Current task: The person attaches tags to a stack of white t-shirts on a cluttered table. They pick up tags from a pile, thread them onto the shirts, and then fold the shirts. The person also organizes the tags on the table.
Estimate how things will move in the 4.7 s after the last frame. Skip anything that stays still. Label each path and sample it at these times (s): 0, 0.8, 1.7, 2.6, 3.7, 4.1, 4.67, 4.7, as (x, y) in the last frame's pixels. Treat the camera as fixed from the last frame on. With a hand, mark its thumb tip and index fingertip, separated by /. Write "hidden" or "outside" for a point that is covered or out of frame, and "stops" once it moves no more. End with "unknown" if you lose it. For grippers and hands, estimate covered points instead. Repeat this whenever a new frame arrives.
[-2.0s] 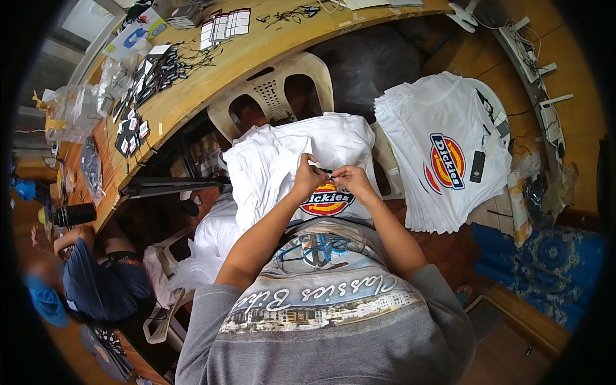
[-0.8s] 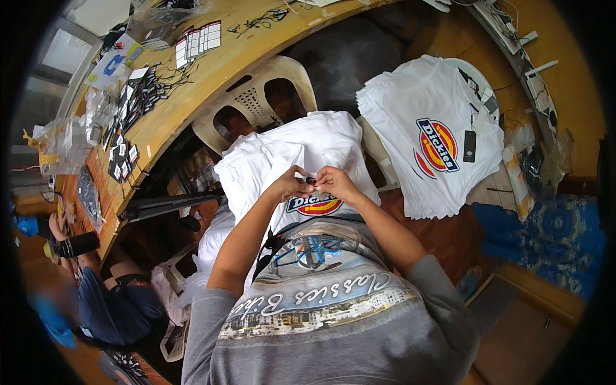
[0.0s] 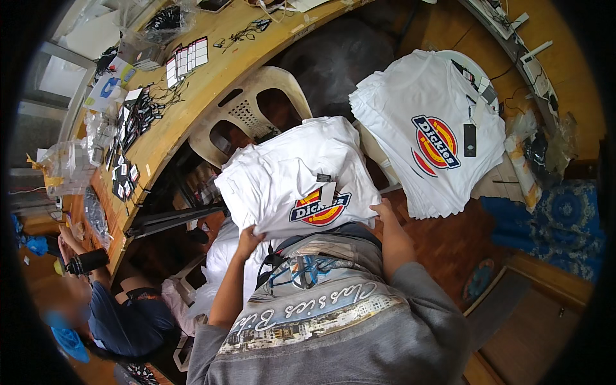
white Dickies t-shirt: (303, 188) (354, 160) (435, 123) stops
white Dickies t-shirt: hidden (279, 199) (279, 199) (279, 199) (279, 199) (279, 199) (296, 189) (295, 189)
hang tag with black string: hidden hidden hidden (138, 172) (261, 158) (272, 182) (330, 184) (328, 185)
left hand: (265, 234)/(263, 229) (226, 48)/(234, 29) (298, 211)/(302, 196) (144, 174)/(142, 179) (240, 149)/(255, 138) (312, 179)/(322, 186) (287, 166)/(286, 171) (287, 168)/(287, 172)
right hand: (369, 207)/(378, 200) (515, 146)/(519, 135) (431, 228)/(433, 224) (328, 179)/(322, 173) (259, 178)/(245, 179) (306, 179)/(301, 179) (321, 176)/(321, 171) (319, 174)/(319, 169)

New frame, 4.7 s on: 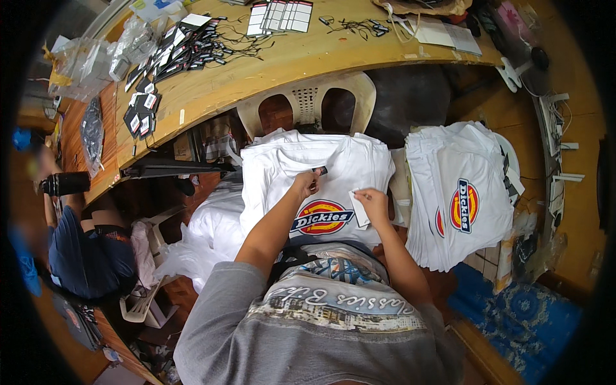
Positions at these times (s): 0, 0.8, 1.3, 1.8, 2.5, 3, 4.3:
hang tag with black string: (360, 210) (346, 218) (327, 208) stops
left hand: (320, 170)/(318, 174) (315, 185)/(318, 194) (318, 191)/(320, 199) (315, 182)/(316, 187) (309, 188)/(307, 191) (309, 192)/(306, 193) (316, 190)/(315, 191)
right hand: (356, 196)/(358, 191) (323, 188)/(324, 189) (319, 199)/(319, 198) (321, 191)/(322, 189) stops

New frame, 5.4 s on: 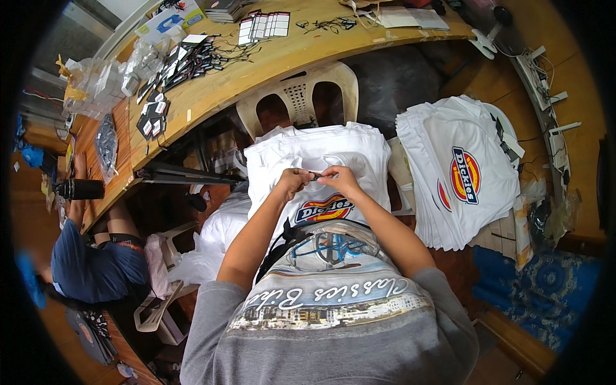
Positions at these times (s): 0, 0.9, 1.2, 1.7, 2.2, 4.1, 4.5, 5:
left hand: (312, 176)/(309, 174) (305, 183)/(301, 187) (316, 185)/(316, 181) (317, 182)/(317, 183) (320, 182)/(317, 179) (314, 192)/(318, 193) (325, 176)/(325, 177) (328, 182)/(325, 182)
right hand: (319, 181)/(322, 177) (328, 178)/(331, 179) (328, 180)/(330, 181) (325, 175)/(327, 176) (323, 175)/(326, 175) (339, 180)/(337, 176) (345, 183)/(340, 178) (343, 186)/(340, 182)

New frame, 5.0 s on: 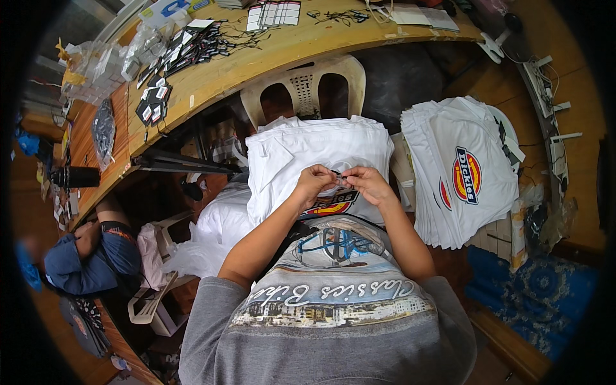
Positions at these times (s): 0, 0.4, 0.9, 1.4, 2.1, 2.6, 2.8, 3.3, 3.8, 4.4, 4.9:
white Dickies t-shirt: (321, 176) (320, 176) (320, 176) (321, 175) (319, 182) (321, 181) (318, 176) (341, 194) (530, 140) (466, 156) (466, 156)
hang tag with black string: (338, 183) (338, 182) (337, 182) (331, 185) (341, 187) (341, 187) (326, 179) hidden hidden (505, 127) (505, 127)
left hand: (333, 175)/(330, 175) (332, 175)/(328, 174) (334, 175)/(327, 171) (332, 179)/(328, 169) (270, 226)/(262, 213) (269, 234)/(266, 234) (274, 229)/(277, 231) (200, 162)/(207, 154) (513, 51)/(507, 52) (320, 189)/(320, 179) (274, 214)/(266, 191)
right hand: (348, 180)/(345, 175) (344, 182)/(345, 175) (342, 181)/(343, 174) (337, 184)/(339, 177) (379, 218)/(386, 211) (378, 219)/(386, 216) (369, 211)/(374, 210) (483, 222)/(491, 216) (582, 253)/(585, 246) (412, 243)/(415, 242) (432, 236)/(376, 184)

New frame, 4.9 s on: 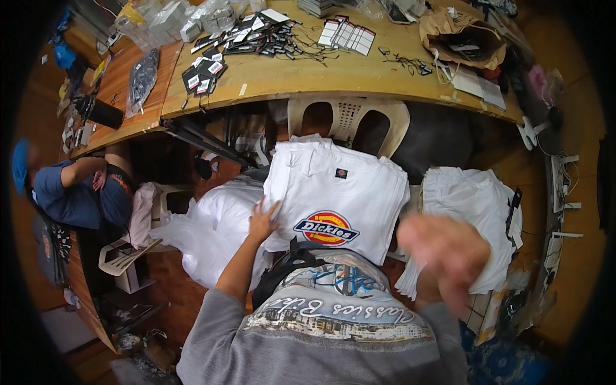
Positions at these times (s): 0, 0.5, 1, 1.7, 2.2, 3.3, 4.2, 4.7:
stack of white label cards: (346, 36) (346, 36) (346, 36) (341, 39) (347, 37) (351, 40) (312, 56) (358, 50)
stack of white t-shirts: (332, 202) (330, 184) (332, 161) (334, 151) stops
beige plastic chair: (347, 117) (335, 112) hidden hidden hidden hidden hidden hidden
left hand: (277, 225)/(277, 202) (289, 212)/(291, 190) (289, 199)/(285, 182) (324, 38)/(315, 35) (342, 42)/(332, 40) (342, 47)/(343, 36) (316, 48)/(312, 51) (352, 65)/(348, 46)
right hand: (444, 294)/(417, 247) (443, 375)/(416, 376) (445, 166)/(440, 153) (354, 52)/(357, 48) (348, 51)/(346, 45) (360, 72)/(368, 60) (342, 45)/(349, 38) (362, 78)/(370, 72)

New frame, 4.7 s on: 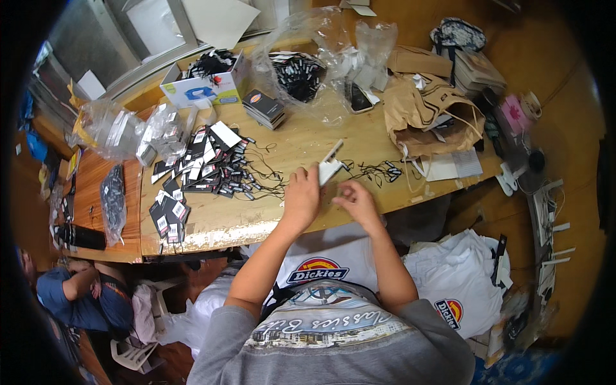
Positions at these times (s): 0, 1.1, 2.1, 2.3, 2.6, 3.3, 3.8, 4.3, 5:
stack of white label cards: (325, 172) (303, 187) (315, 190) (309, 185) (286, 182) (290, 176) (234, 169) (228, 123) (257, 137)
rubber band: hidden (217, 109) (319, 167) (337, 182) (307, 188) (326, 169) (248, 171) (238, 128) (262, 144)
stack of black Dickies cards: (264, 109) (264, 109) (264, 109) (264, 109) (264, 109) (264, 109) (264, 109) (271, 110) (282, 127)
left hand: (321, 189)/(314, 166) (322, 193)/(315, 174) (320, 198)/(312, 181) (313, 196)/(307, 181) (295, 184)/(295, 181) (277, 190)/(285, 168) (249, 192)/(237, 174) (243, 122)/(249, 117) (257, 136)/(270, 133)
right hand: (334, 201)/(342, 189) (216, 97)/(215, 93) (336, 188)/(323, 158) (329, 189)/(330, 161) (335, 204)/(338, 214) (318, 170)/(310, 156) (256, 177)/(239, 144) (254, 101)/(270, 104) (271, 133)/(280, 124)

